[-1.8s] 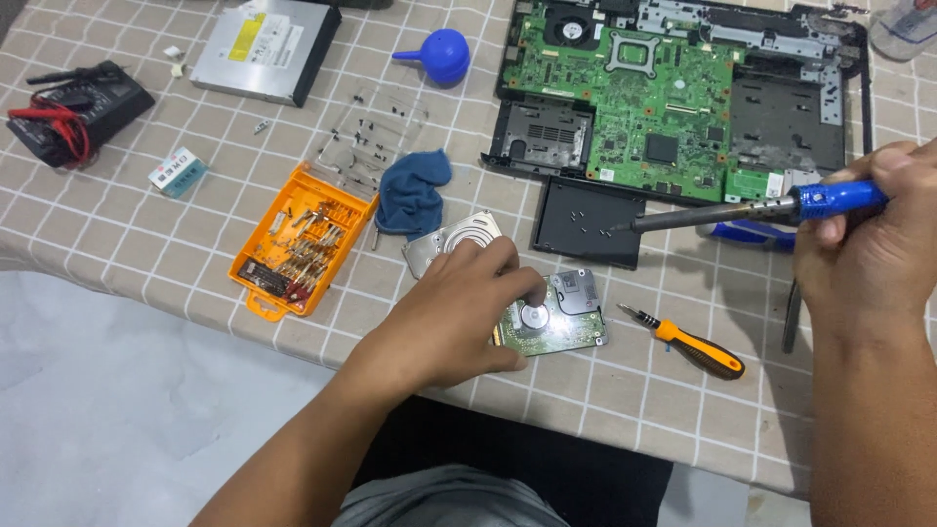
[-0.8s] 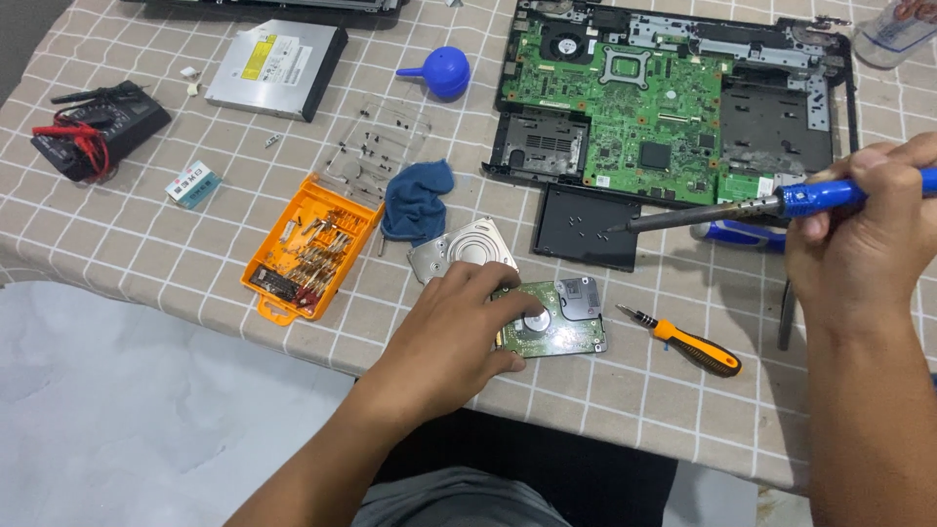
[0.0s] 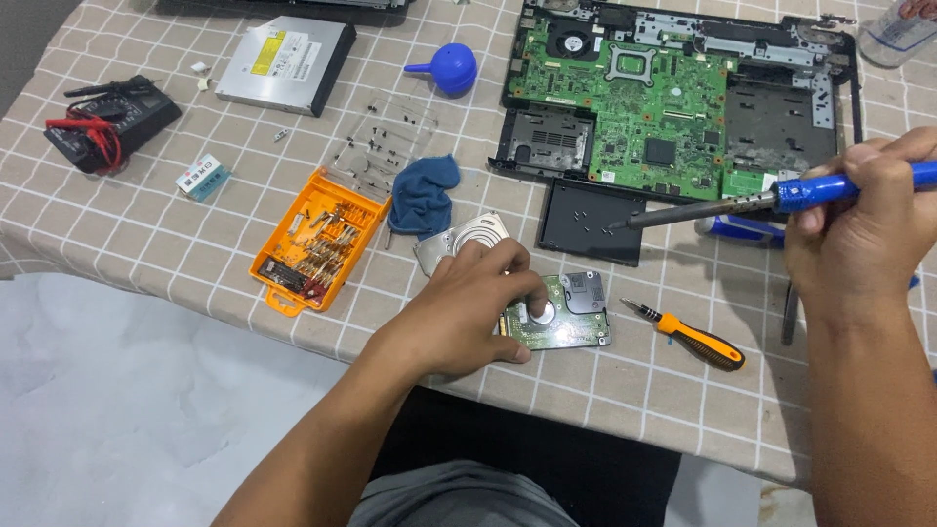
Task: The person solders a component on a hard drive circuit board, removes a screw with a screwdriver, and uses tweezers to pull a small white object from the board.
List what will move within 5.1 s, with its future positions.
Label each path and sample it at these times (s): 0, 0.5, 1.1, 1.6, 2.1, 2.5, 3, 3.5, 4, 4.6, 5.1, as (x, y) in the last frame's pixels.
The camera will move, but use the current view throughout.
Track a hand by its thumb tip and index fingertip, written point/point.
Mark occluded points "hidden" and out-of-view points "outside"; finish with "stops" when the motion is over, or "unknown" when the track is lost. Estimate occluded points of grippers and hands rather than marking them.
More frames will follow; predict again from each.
hard drive with green circuit board: (555, 310) (554, 310) (553, 309) (526, 116) (554, 64) (543, 62) (551, 55) (556, 58) (560, 57) stops
blue-handled soldering iron: (779, 198) (778, 199) (764, 206) (822, 124) (782, 184) (753, 287) (744, 271) (741, 261) (742, 260) (739, 243) (738, 233)
left hand: (524, 363)/(539, 317) (526, 362)/(542, 312) (534, 365)/(537, 280) (543, 148)/(539, 102) (506, 73)/(593, 49) (501, 68)/(586, 55) (510, 58)/(583, 43) (521, 59)/(560, 29) (526, 55)/(562, 34) stops
right hand: (849, 156)/(873, 177) (842, 155)/(871, 177) (818, 152)/(845, 180) (897, 148)/(892, 142) (849, 218)/(845, 197) (795, 277)/(769, 325) (775, 275)/(774, 286) (814, 266)/(790, 268) (812, 270)/(787, 268) (813, 250)/(790, 245) (810, 243)/(788, 237)

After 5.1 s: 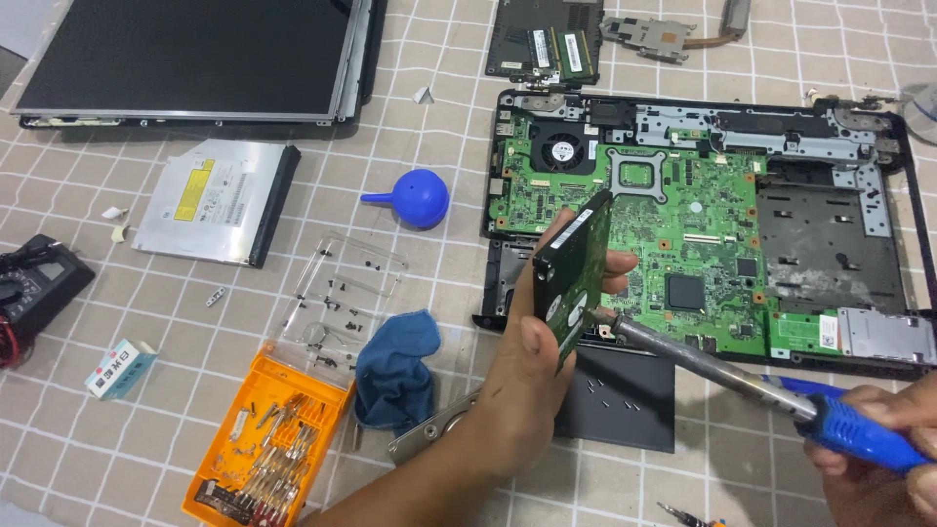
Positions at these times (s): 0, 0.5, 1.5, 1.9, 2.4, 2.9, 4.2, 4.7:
blue-handled soldering iron: (805, 411) (806, 413) (821, 413) stops
right hand: (921, 462)/(875, 423) (910, 465)/(867, 419) outside/(883, 426) outside/(885, 423) (936, 471)/(889, 426) (936, 467)/(890, 428) outside/(889, 424) (932, 472)/(891, 426)

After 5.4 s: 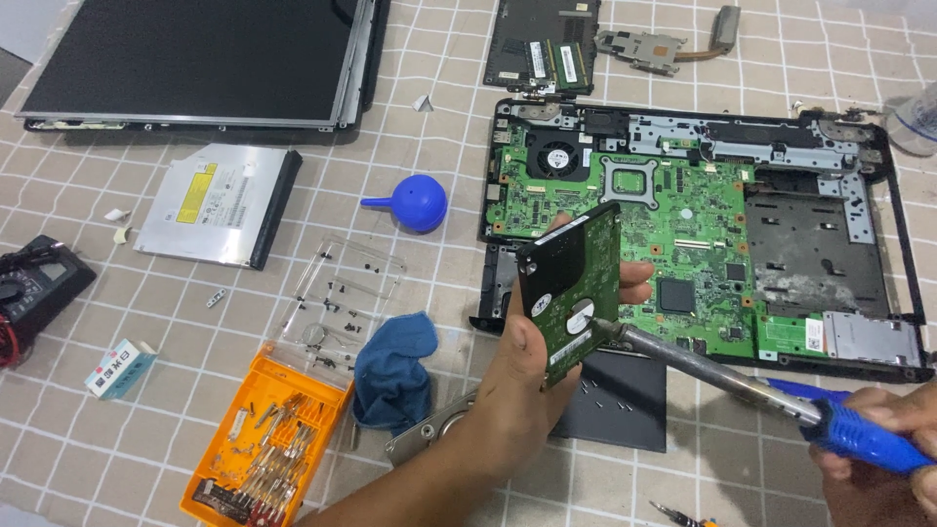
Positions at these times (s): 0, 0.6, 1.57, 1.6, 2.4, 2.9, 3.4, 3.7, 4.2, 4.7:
hard drive with green circuit board: (570, 294) (577, 292) (573, 294) (572, 294) (560, 294) (567, 299) (588, 308) (608, 327) (606, 329) (596, 321)
blue-handled soldering iron: (810, 416) (806, 417) (806, 419) (805, 419) (896, 376) (896, 372) (912, 339) outside outside outside
left hand: (518, 324)/(568, 221) (531, 334)/(576, 228) (524, 332)/(568, 229) (524, 331)/(569, 228) (569, 321)/(576, 266) (574, 328)/(581, 273) (587, 334)/(593, 295) (613, 344)/(602, 290) (610, 340)/(542, 277) (592, 340)/(541, 267)
right hand: (903, 440)/(873, 426) (892, 441)/(865, 431) (918, 474)/(871, 423) (915, 470)/(872, 424) outside outside outside outside outside outside

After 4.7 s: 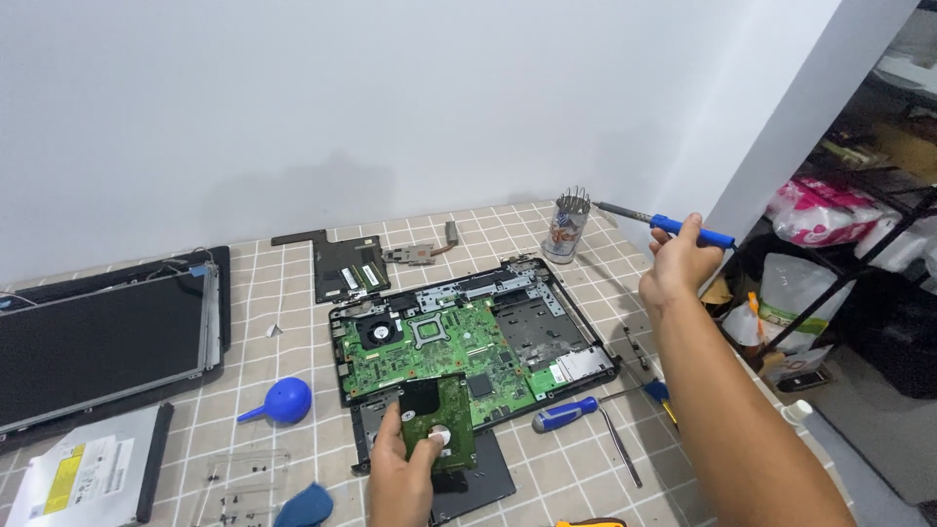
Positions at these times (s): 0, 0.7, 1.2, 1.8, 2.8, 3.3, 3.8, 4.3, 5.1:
blue-handled soldering iron: (662, 222) (647, 211) (633, 214) (635, 213) (617, 221) (626, 226) stops
right hand: (699, 218)/(693, 230) (687, 192)/(679, 210) (661, 210)/(674, 212) (676, 204)/(678, 213) (643, 228)/(642, 224) (656, 230)/(663, 233) (668, 220)/(672, 231) (671, 215)/(671, 229) (657, 232)/(657, 234)

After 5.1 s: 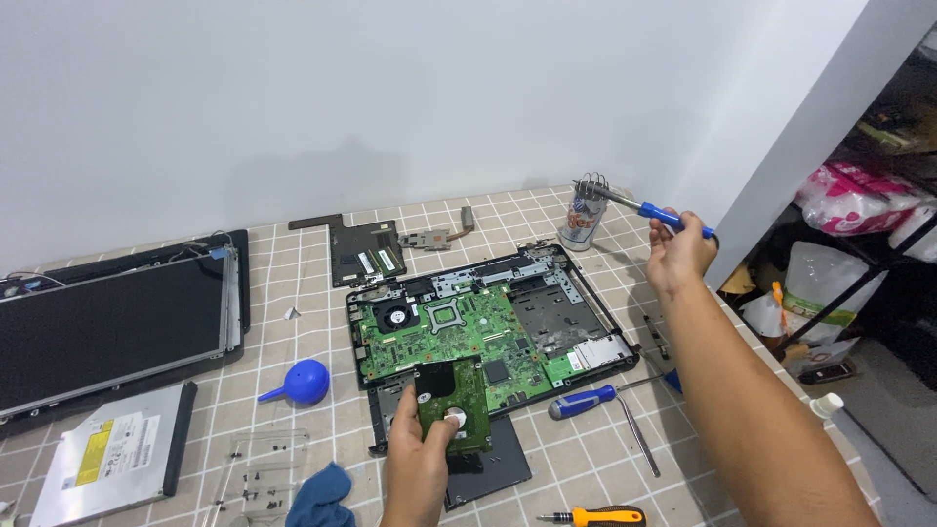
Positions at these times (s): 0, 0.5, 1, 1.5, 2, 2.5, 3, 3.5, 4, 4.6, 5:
hard drive with green circuit board: (452, 407) (453, 407) (453, 406) (453, 405) (454, 409) (454, 407) (475, 414) (525, 484) outside outside outside
blue-handled soldering iron: (647, 209) (654, 199) (644, 208) (629, 200) (617, 195) (615, 197) (615, 197) (615, 197) hidden hidden hidden
orange and black screwdriver: (594, 517) (594, 517) (594, 517) (594, 517) (594, 517) (594, 517) (594, 517) outside outside outside (626, 506)
left hand: (451, 413)/(410, 385) (452, 415)/(415, 382) (452, 414)/(410, 385) (451, 413)/(409, 386) (453, 414)/(413, 387) (440, 408)/(411, 387) (448, 407)/(454, 380) (510, 452)/(523, 419) outside outside outside
right hand: (681, 216)/(681, 218) (706, 187)/(702, 207) (685, 210)/(676, 222) (661, 202)/(654, 211) (651, 197)/(649, 205) (655, 209)/(647, 215) (584, 363)/(587, 357) outside outside outside/(615, 526) (641, 465)/(645, 442)

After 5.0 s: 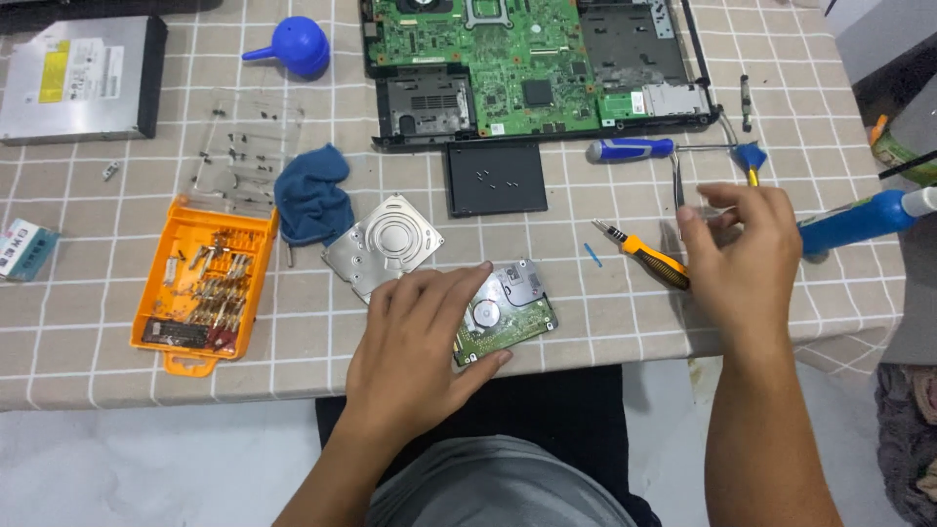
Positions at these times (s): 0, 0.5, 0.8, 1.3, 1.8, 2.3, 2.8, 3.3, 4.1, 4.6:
dark metal curved tweezers: (678, 184) (693, 182) (537, 315) (522, 321) (518, 323) (520, 327) (516, 323) stops
left hand: (507, 355)/(487, 271) (502, 356)/(476, 311) (501, 354)/(469, 320) (496, 351)/(458, 320) (502, 352)/(459, 325) (499, 354)/(459, 321) (500, 352)/(458, 321) (499, 358)/(466, 312) (499, 359)/(465, 320) (499, 364)/(470, 320)
right hand: (681, 213)/(697, 192) (704, 194)/(699, 188) (530, 327)/(545, 322) (518, 325)/(538, 319) (517, 325)/(537, 324) (520, 330)/(540, 328) (519, 329)/(536, 329) (520, 327)/(540, 329) (520, 328)/(540, 332) (520, 330)/(544, 339)

